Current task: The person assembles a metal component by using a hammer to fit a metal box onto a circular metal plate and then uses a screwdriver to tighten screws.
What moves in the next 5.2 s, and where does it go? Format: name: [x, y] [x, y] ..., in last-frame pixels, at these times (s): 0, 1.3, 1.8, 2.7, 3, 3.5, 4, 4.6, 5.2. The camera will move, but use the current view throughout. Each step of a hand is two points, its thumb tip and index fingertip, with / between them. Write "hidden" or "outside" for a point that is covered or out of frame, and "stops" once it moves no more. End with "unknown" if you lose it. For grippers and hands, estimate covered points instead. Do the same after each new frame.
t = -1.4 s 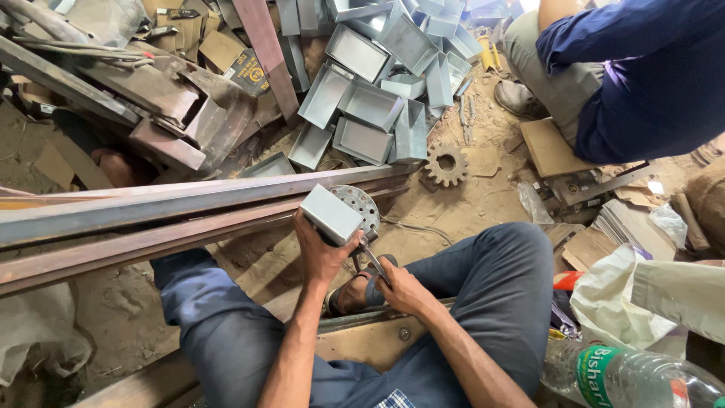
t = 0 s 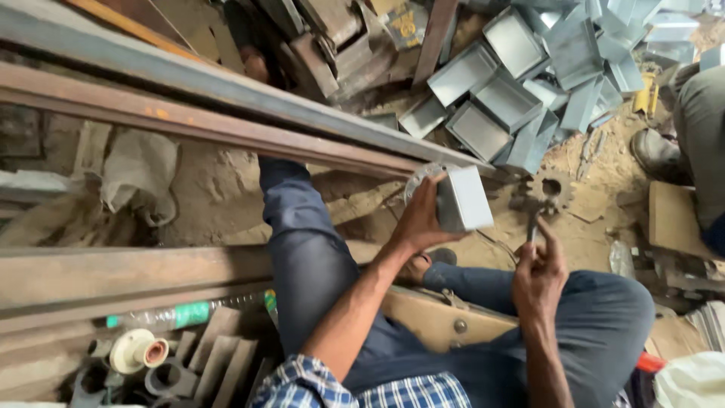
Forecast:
grey sheet-metal box: [462, 201] [462, 200] [461, 201] [462, 201] [455, 204] [464, 196] [440, 223] [428, 224] [428, 222]
ball-peen hammer: [534, 232] [531, 162] [538, 168] [493, 178] [473, 179] [595, 250] [546, 261] [507, 209] [570, 206]
left hand: [466, 236]/[447, 172] [468, 236]/[444, 171] [468, 236]/[444, 171] [469, 236]/[445, 171] [469, 233]/[446, 171] [471, 232]/[447, 168] [452, 225]/[422, 202] [437, 218]/[399, 216] [432, 214]/[431, 217]
right hand: [529, 245]/[538, 220] [532, 187]/[532, 146] [543, 197]/[538, 149] [505, 202]/[496, 160] [480, 207]/[473, 168] [579, 267]/[597, 238] [543, 280]/[556, 246] [505, 228]/[517, 202] [559, 214]/[589, 194]

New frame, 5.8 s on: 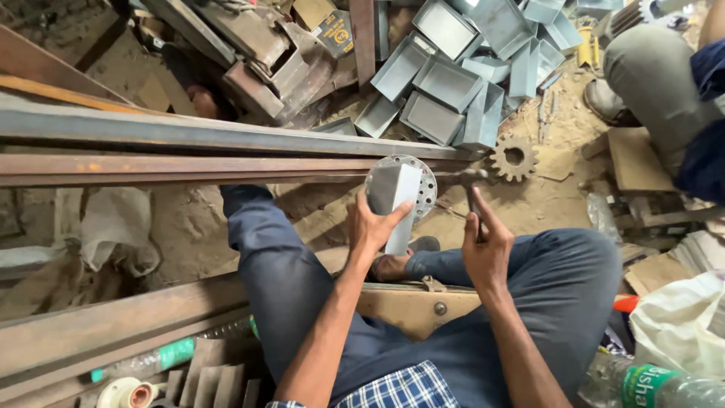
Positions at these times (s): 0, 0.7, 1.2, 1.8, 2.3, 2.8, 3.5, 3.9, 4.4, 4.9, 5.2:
grey sheet-metal box: [395, 199] [393, 177] [395, 181] [388, 183] [394, 178] [398, 177] [397, 179] [397, 179] [384, 221] [395, 225] [391, 228]
ball-peen hammer: [473, 204] [460, 184] [470, 201] [455, 205] [494, 200] [433, 212] [469, 190] [444, 201] [470, 206] [411, 186] [452, 204]
left hand: [411, 204]/[368, 181] [420, 189]/[386, 146] [418, 194]/[384, 149] [419, 204]/[357, 166] [419, 201]/[370, 160] [423, 208]/[373, 161] [421, 205]/[371, 161] [422, 204]/[374, 162] [387, 200]/[382, 191] [397, 205]/[379, 209] [391, 205]/[390, 204]
right hand: [471, 214]/[476, 186] [458, 198]/[462, 169] [467, 205]/[475, 181] [455, 214]/[456, 190] [501, 222]/[497, 192] [449, 238]/[432, 207] [466, 214]/[458, 181] [472, 217]/[466, 212] [473, 219]/[475, 188] [427, 205]/[406, 177] [451, 214]/[447, 183]

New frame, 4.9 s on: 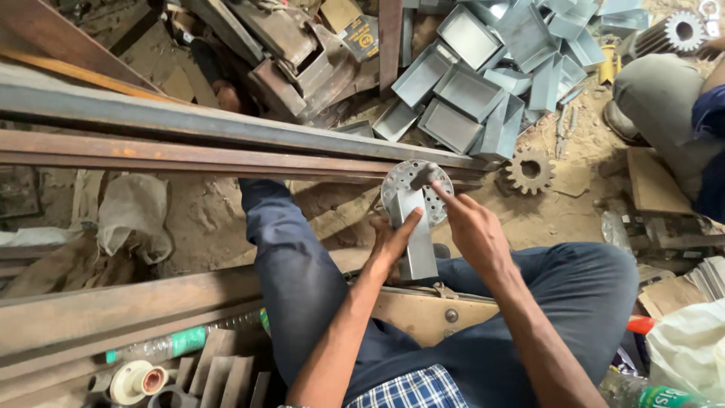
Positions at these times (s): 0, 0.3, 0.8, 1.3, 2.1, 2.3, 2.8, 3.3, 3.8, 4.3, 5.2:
grey sheet-metal box: [413, 231] [410, 234] [428, 207] [437, 197] [419, 200] [419, 220] [436, 223] [422, 220] [418, 221] [425, 205] [409, 196]
ball-peen hammer: [438, 193] [477, 214] [509, 222] [509, 239] [500, 226] [491, 229] [490, 229] [497, 230] [498, 227] [500, 221] [489, 196]
left hand: [418, 211]/[399, 214] [413, 211]/[410, 210] [425, 186]/[402, 200] [438, 182]/[373, 175] [440, 217]/[429, 174] [443, 218]/[418, 177] [444, 231]/[435, 184] [441, 235]/[452, 223] [430, 250]/[454, 223] [415, 240]/[431, 176] [416, 227]/[416, 171]
right hand: [452, 213]/[435, 183] [475, 224]/[474, 193] [500, 223]/[512, 204] [509, 229]/[511, 221] [497, 221]/[501, 208] [492, 223]/[495, 212] [490, 225]/[493, 214] [497, 221]/[494, 215] [498, 220]/[496, 214] [498, 222]/[501, 208] [480, 205]/[481, 177]

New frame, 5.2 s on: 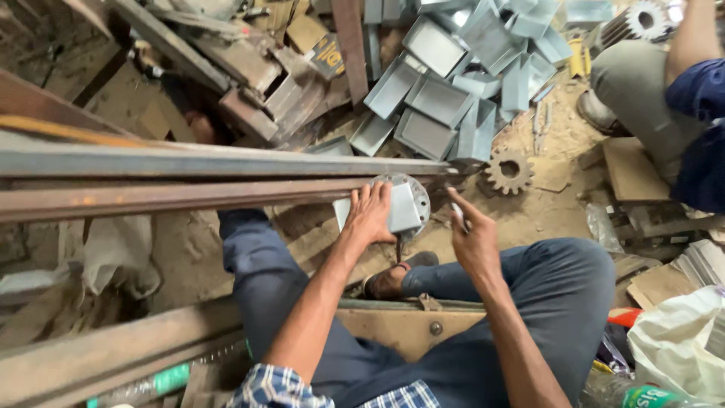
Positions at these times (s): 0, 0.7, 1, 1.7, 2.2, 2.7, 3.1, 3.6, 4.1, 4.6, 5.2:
grey sheet-metal box: [383, 211] [383, 220] [394, 224] [398, 208] [399, 209] [398, 209] [399, 207] [397, 210] [401, 213] [401, 208] [396, 213]
ball-peen hammer: [458, 207] [476, 237] [473, 235] [462, 228] [492, 213] [516, 210] [541, 180] [477, 188] [444, 194] [486, 232] [471, 232]
left hand: [393, 241]/[387, 185] [402, 242]/[404, 200] [403, 247]/[389, 189] [399, 237]/[375, 174] [393, 237]/[372, 171] [385, 236]/[372, 174] [394, 237]/[373, 173] [393, 239]/[372, 175] [394, 240]/[375, 179] [398, 234]/[381, 176] [368, 224]/[321, 217]
right hand: [450, 217]/[448, 189] [472, 241]/[478, 219] [471, 239]/[476, 215] [459, 239]/[463, 212] [482, 232]/[490, 207] [506, 228]/[520, 205] [516, 213]/[525, 187] [482, 215]/[482, 181] [450, 219]/[445, 184] [487, 236]/[496, 214] [468, 236]/[477, 209]

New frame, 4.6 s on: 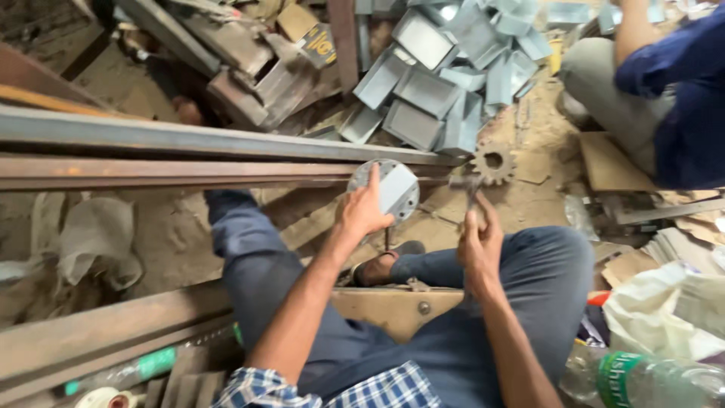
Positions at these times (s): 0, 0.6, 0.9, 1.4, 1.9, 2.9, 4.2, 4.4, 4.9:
ball-peen hammer: [470, 210] [456, 212] [438, 209] [386, 189] [447, 226] [447, 177] [443, 232] [436, 233] [433, 232]
left hand: [386, 217]/[369, 162] [357, 207]/[310, 203] [363, 221]/[362, 217] [367, 215]/[369, 216] [367, 217]/[363, 213] [373, 217]/[348, 220] [351, 212]/[362, 214] [344, 209]/[353, 213] [340, 205]/[343, 210]
right hand: [471, 213]/[479, 193] [453, 215]/[461, 190] [438, 213]/[437, 184] [399, 199]/[389, 168] [444, 230]/[448, 211] [439, 196]/[440, 186] [445, 231]/[434, 238] [437, 233]/[427, 241] [437, 233]/[428, 241]

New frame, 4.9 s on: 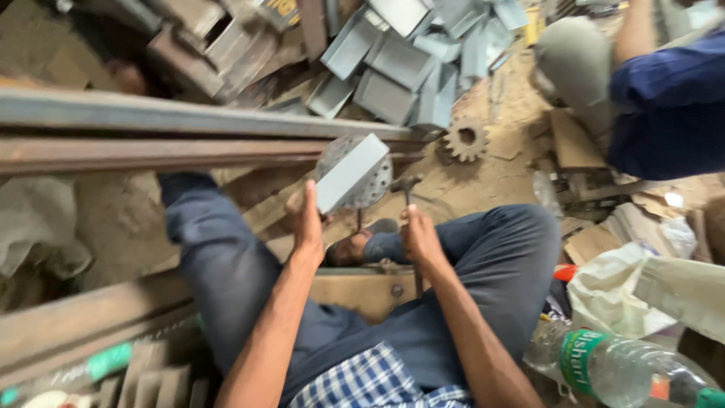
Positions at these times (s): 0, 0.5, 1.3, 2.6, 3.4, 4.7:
grey sheet-metal box: [350, 173] [357, 169] [364, 169] [348, 183] [352, 164] [356, 171]
ball-peen hammer: [409, 211] [450, 145] [448, 150] [436, 203] [439, 201] [413, 205]
left hand: [310, 183]/[315, 188] [337, 189]/[321, 191] [344, 186]/[310, 190] [376, 169]/[339, 133] [377, 190]/[326, 151] [380, 199]/[328, 154]
right hand: [413, 212]/[403, 220] [442, 163]/[440, 178] [431, 164]/[427, 153] [435, 202]/[423, 210] [443, 202]/[429, 211] [426, 217]/[427, 219]

